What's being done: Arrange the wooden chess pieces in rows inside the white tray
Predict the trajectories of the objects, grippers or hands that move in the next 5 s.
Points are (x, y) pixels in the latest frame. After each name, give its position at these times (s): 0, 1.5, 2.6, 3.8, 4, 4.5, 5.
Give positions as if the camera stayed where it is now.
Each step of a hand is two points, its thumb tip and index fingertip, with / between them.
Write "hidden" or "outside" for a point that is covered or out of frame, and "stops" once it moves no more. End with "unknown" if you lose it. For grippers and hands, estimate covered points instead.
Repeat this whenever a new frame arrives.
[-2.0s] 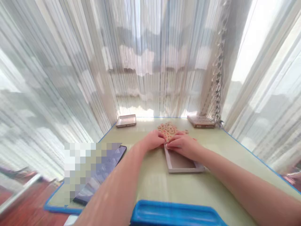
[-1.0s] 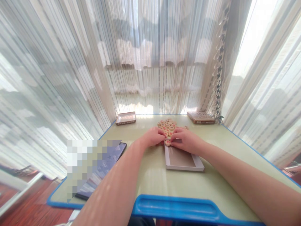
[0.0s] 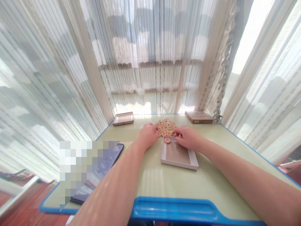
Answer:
round wooden chess piece with red character: hidden hidden (184, 133) (168, 147) (167, 146) stops
right hand: (177, 138)/(173, 137) (188, 130)/(183, 128) (184, 132)/(186, 132) (172, 149)/(170, 149) (171, 148)/(168, 149) (173, 139)/(167, 140) (171, 142)/(166, 142)

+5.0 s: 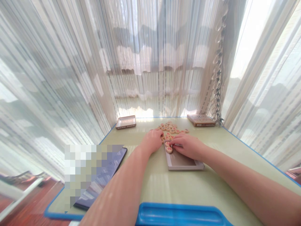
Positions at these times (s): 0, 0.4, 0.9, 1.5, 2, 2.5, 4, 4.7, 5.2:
right hand: (175, 146)/(169, 146) (174, 146)/(168, 146) (173, 150)/(170, 152) (172, 150)/(169, 152) (172, 147)/(167, 145) (170, 151)/(166, 148) (173, 140)/(170, 140) (178, 133)/(174, 128) (179, 134)/(175, 132)

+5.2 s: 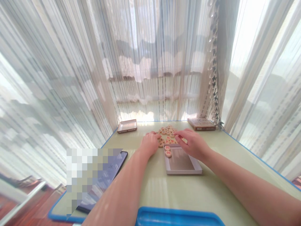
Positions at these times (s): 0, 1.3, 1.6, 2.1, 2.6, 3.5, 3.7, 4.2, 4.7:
round wooden chess piece with red character: hidden (159, 133) (163, 133) (172, 136) (172, 138) (172, 147) (172, 146) (173, 148) (175, 148)
left hand: (156, 139)/(161, 137) (156, 138)/(161, 137) (162, 135)/(165, 127) (174, 137)/(174, 131) (172, 136)/(172, 138) (164, 134)/(162, 140) (163, 135)/(161, 142) (162, 135)/(161, 142) (167, 141)/(162, 147)
right hand: (178, 136)/(174, 135) (176, 139)/(177, 144) (176, 140)/(174, 141) (174, 141)/(171, 135) (174, 140)/(173, 134) (172, 147)/(176, 149) (173, 146)/(174, 148) (178, 150)/(174, 148) (177, 150)/(176, 148)

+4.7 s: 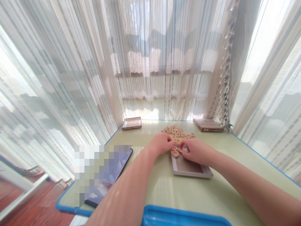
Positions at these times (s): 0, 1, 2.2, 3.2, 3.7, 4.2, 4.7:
left hand: (173, 142)/(167, 147) (173, 142)/(167, 148) (172, 139)/(171, 147) (173, 143)/(167, 147) (173, 143)/(168, 148) (163, 135)/(168, 127) (159, 138)/(162, 133)
right hand: (183, 151)/(181, 150) (183, 154)/(183, 153) (177, 150)/(175, 147) (184, 153)/(185, 159) (183, 152)/(186, 159) (184, 140)/(184, 141) (183, 139)/(183, 141)

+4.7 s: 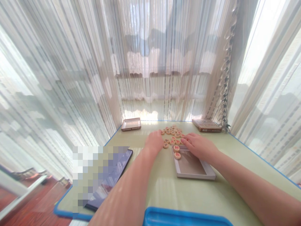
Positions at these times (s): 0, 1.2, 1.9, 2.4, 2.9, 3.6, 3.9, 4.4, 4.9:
left hand: (159, 138)/(162, 133) (163, 141)/(168, 139) (158, 138)/(161, 139) (163, 142)/(163, 141) (166, 142)/(172, 141) (167, 145)/(164, 139) (168, 145)/(165, 140) (167, 139)/(163, 138) (167, 145)/(163, 145)
right hand: (183, 139)/(183, 141) (181, 142)/(182, 144) (181, 143)/(178, 138) (181, 143)/(180, 142) (182, 141)/(180, 144) (184, 137)/(184, 144) (184, 136)/(186, 145) (185, 134)/(183, 141) (193, 127)/(189, 137)

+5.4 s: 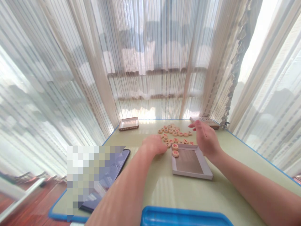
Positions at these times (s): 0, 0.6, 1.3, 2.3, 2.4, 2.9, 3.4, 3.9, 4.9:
round wooden chess piece with red character: hidden (165, 139) (172, 134) (176, 135) (176, 136) (176, 139) (177, 151) stops
left hand: (165, 147)/(162, 145) (166, 143)/(164, 141) (175, 134)/(173, 133) (177, 135)/(177, 134) (177, 135)/(177, 134) (178, 137)/(178, 137) (172, 131)/(170, 133) (173, 132)/(172, 135) (174, 133)/(172, 136)
right hand: (198, 121)/(189, 128) (205, 120)/(196, 121) (179, 139)/(178, 131) (179, 140)/(177, 136) (179, 141)/(177, 136) (177, 143)/(179, 140) (178, 152)/(181, 149) (178, 154)/(181, 155) (177, 153)/(182, 152)

